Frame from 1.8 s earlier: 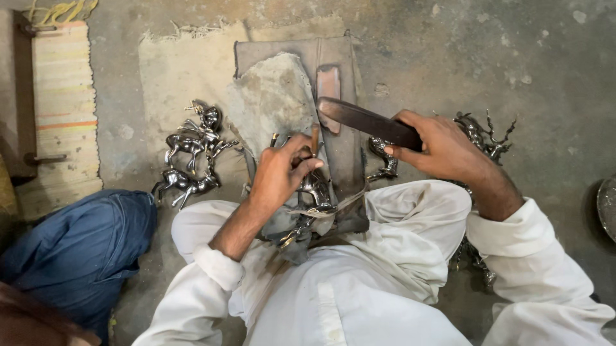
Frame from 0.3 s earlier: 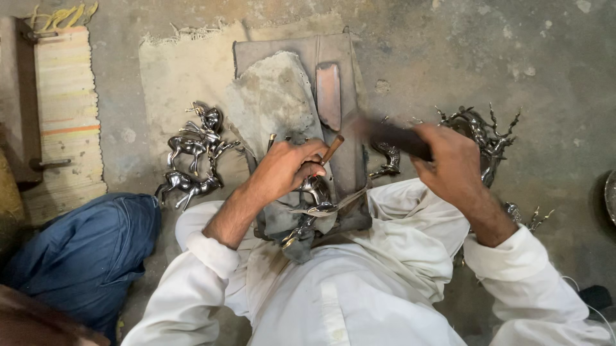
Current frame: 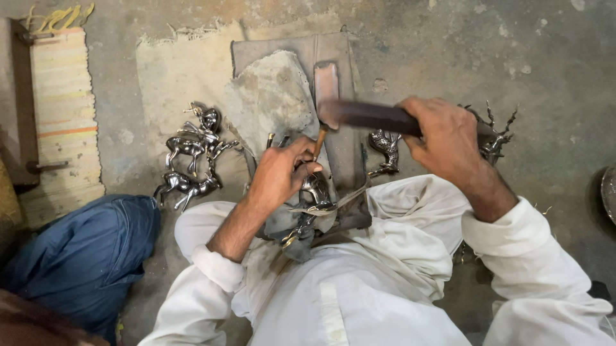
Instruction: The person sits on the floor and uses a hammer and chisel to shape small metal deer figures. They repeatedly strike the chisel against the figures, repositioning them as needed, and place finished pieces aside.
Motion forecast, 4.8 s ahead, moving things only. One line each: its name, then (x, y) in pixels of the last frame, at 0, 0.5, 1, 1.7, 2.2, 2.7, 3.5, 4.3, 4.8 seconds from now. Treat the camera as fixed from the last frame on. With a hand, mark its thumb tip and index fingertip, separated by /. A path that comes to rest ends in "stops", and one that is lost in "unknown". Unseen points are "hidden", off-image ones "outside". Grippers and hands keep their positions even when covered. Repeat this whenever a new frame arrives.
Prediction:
dark wooden mallet stick: (404, 120) (401, 107) (409, 137) (423, 161) (408, 134) (401, 128) (410, 142) (408, 180) (413, 158)
small brown chisel: (319, 147) (315, 149) (333, 153) (336, 160) (326, 152) (313, 149) (318, 155) (339, 173) (328, 165)
left hand: (320, 168)/(312, 152) (321, 167)/(310, 151) (327, 170)/(330, 152) (326, 177)/(332, 159) (324, 171)/(322, 155) (313, 168)/(308, 153) (322, 171)/(313, 158) (325, 182)/(336, 166) (309, 177)/(323, 163)
right hand: (405, 134)/(401, 110) (399, 126)/(407, 105) (415, 150)/(414, 128) (415, 171)/(426, 156) (407, 153)/(419, 141) (404, 140)/(394, 117) (411, 156)/(402, 127) (415, 196)/(421, 174) (419, 168)/(415, 144)

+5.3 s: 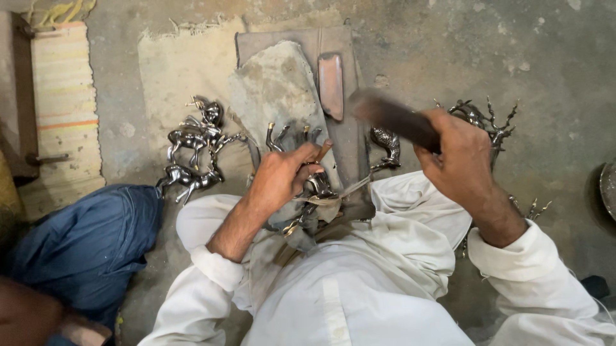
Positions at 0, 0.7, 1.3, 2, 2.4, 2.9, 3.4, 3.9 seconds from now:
dark wooden mallet stick: (416, 127) (398, 145) (377, 102) (393, 79) (384, 69) (426, 111) (430, 136) (402, 101)
small brown chisel: (321, 155) (286, 144) (290, 151) (294, 142) (309, 141) (324, 140) (317, 141) (309, 140)
left hand: (320, 168)/(314, 156) (305, 155)/(293, 151) (307, 157)/(289, 153) (311, 156)/(296, 150) (317, 158)/(305, 145) (323, 159)/(318, 144) (322, 159)/(313, 143) (315, 156)/(304, 146)
right hand: (418, 145)/(418, 118) (396, 163)/(396, 141) (377, 121)/(354, 92) (388, 85)/(367, 72) (388, 89)/(389, 61) (425, 121)/(411, 100) (428, 147)/(412, 124) (402, 115)/(385, 94)

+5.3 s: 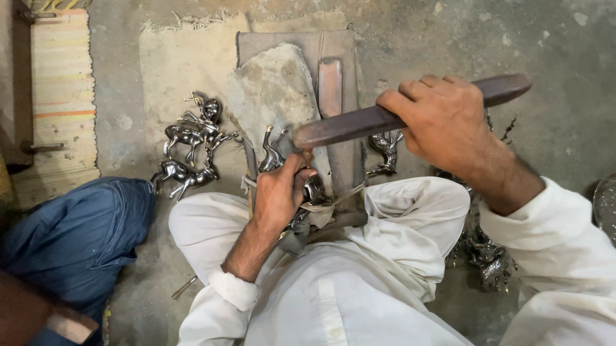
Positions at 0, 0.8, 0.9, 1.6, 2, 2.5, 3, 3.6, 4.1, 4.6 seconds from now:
dark wooden mallet stick: (409, 112) (389, 197) (380, 209) (398, 149) (399, 111) (392, 128) (418, 125) (422, 147) (420, 148) (383, 94)
small brown chisel: (308, 159) (275, 148) (283, 150) (303, 160) (300, 154) (309, 154) (320, 149) (333, 159) (328, 159) (306, 155)
left hand: (306, 170)/(302, 162) (293, 167)/(283, 157) (297, 168)/(286, 161) (307, 171)/(304, 157) (311, 170)/(299, 161) (316, 170)/(305, 160) (322, 172)/(317, 154) (325, 178)/(327, 161) (323, 176)/(321, 161) (314, 173)/(303, 162)
right hand: (406, 121)/(390, 102) (380, 195)/(374, 189) (375, 213)/(369, 203) (385, 166)/(398, 141) (391, 121)/(361, 93) (393, 143)/(381, 116) (416, 136)/(396, 108) (421, 163)/(422, 138) (418, 161)/(406, 128) (384, 116)/(386, 85)

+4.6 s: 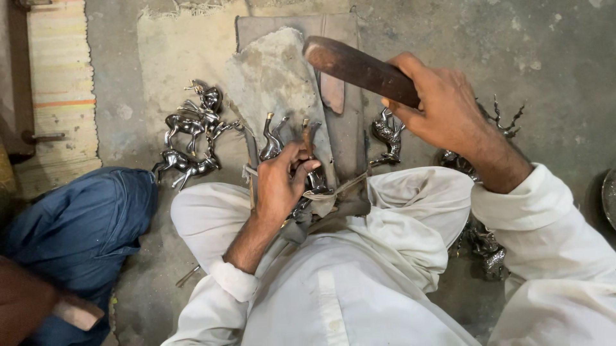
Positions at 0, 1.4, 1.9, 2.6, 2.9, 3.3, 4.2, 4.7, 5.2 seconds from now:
dark wooden mallet stick: (387, 81) (428, 108) (427, 126) (404, 115) (409, 109) (414, 118) (439, 167) (417, 149) (410, 122)
small brown chisel: (308, 144) (326, 145) (334, 150) (312, 152) (303, 150) (315, 155) (349, 167) (322, 154) (319, 157)
left hand: (316, 162)/(304, 151) (326, 163)/(324, 143) (327, 168)/(331, 151) (316, 167)/(307, 154) (317, 167)/(304, 157) (319, 169)/(313, 154) (332, 180)/(347, 164) (322, 171)/(317, 154) (324, 172)/(315, 150)
right hand: (388, 103)/(390, 71) (424, 120)/(411, 94) (423, 147)/(436, 129) (402, 129)/(385, 104) (405, 121)/(388, 100) (411, 128)/(392, 105) (422, 176)/(436, 159) (415, 159)/(425, 143) (412, 139)/(406, 109)

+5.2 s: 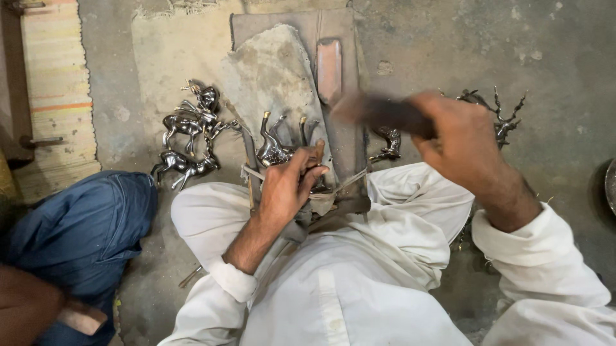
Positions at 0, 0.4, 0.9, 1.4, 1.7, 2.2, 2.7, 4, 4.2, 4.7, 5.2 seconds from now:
dark wooden mallet stick: (409, 117) (392, 135) (391, 109) (384, 81) (411, 97) (413, 120) (386, 91) (381, 86) (390, 75) (416, 95) (421, 118)
small brown chisel: (319, 155) (288, 143) (296, 161) (303, 134) (317, 131) (320, 137) (293, 148) (299, 145) (305, 140) (325, 138) (305, 142)
left hand: (324, 169)/(314, 148) (306, 155)/(294, 146) (312, 158)/(297, 154) (318, 152)/(303, 143) (323, 152)/(315, 134) (320, 157)/(314, 139) (310, 157)/(292, 155) (317, 159)/(300, 156) (320, 157)/(304, 149) (327, 158)/(319, 139) (317, 160)/(304, 147)
right hand: (411, 134)/(405, 104) (388, 154)/(392, 127) (386, 122)/(365, 103) (386, 98)/(363, 67) (407, 112)/(389, 86) (412, 133)/(400, 111) (387, 112)/(360, 83) (381, 104)/(355, 79) (390, 90)/(369, 64) (418, 115)/(411, 90) (420, 130)/(403, 110)

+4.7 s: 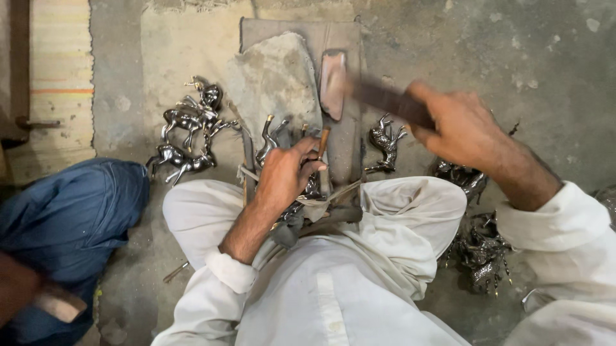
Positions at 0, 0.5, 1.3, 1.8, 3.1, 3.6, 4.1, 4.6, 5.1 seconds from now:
dark wooden mallet stick: (414, 111) (417, 134) (385, 101) (384, 110) (428, 143) (420, 170) (367, 231) hidden hidden
small brown chisel: (322, 145) (303, 147) (295, 165) (300, 157) (330, 153) (325, 153) (247, 197) (247, 197) hidden
shiny metal deer figure: (307, 179) (307, 179) (307, 179) (307, 179) (307, 179) (307, 179) (307, 179) (307, 179) (284, 164)
grey cloth strap: (316, 202) (316, 202) (316, 202) (316, 202) (316, 202) (316, 202) (307, 203) (283, 191) (273, 246)
left hand: (323, 165)/(317, 146) (313, 166)/(302, 153) (315, 171)/(297, 165) (312, 169)/(293, 165) (328, 172)/(325, 154) (325, 167)/(326, 150) (238, 166)/(243, 153) (216, 111)/(232, 121) (258, 267)/(253, 261)
right hand: (415, 130)/(410, 106) (416, 145)/(400, 124) (372, 117)/(342, 99) (385, 119)/(371, 92) (427, 153)/(419, 128) (420, 181)/(413, 160) (369, 204)/(373, 191) (325, 220)/(335, 211) (310, 202)/(317, 184)

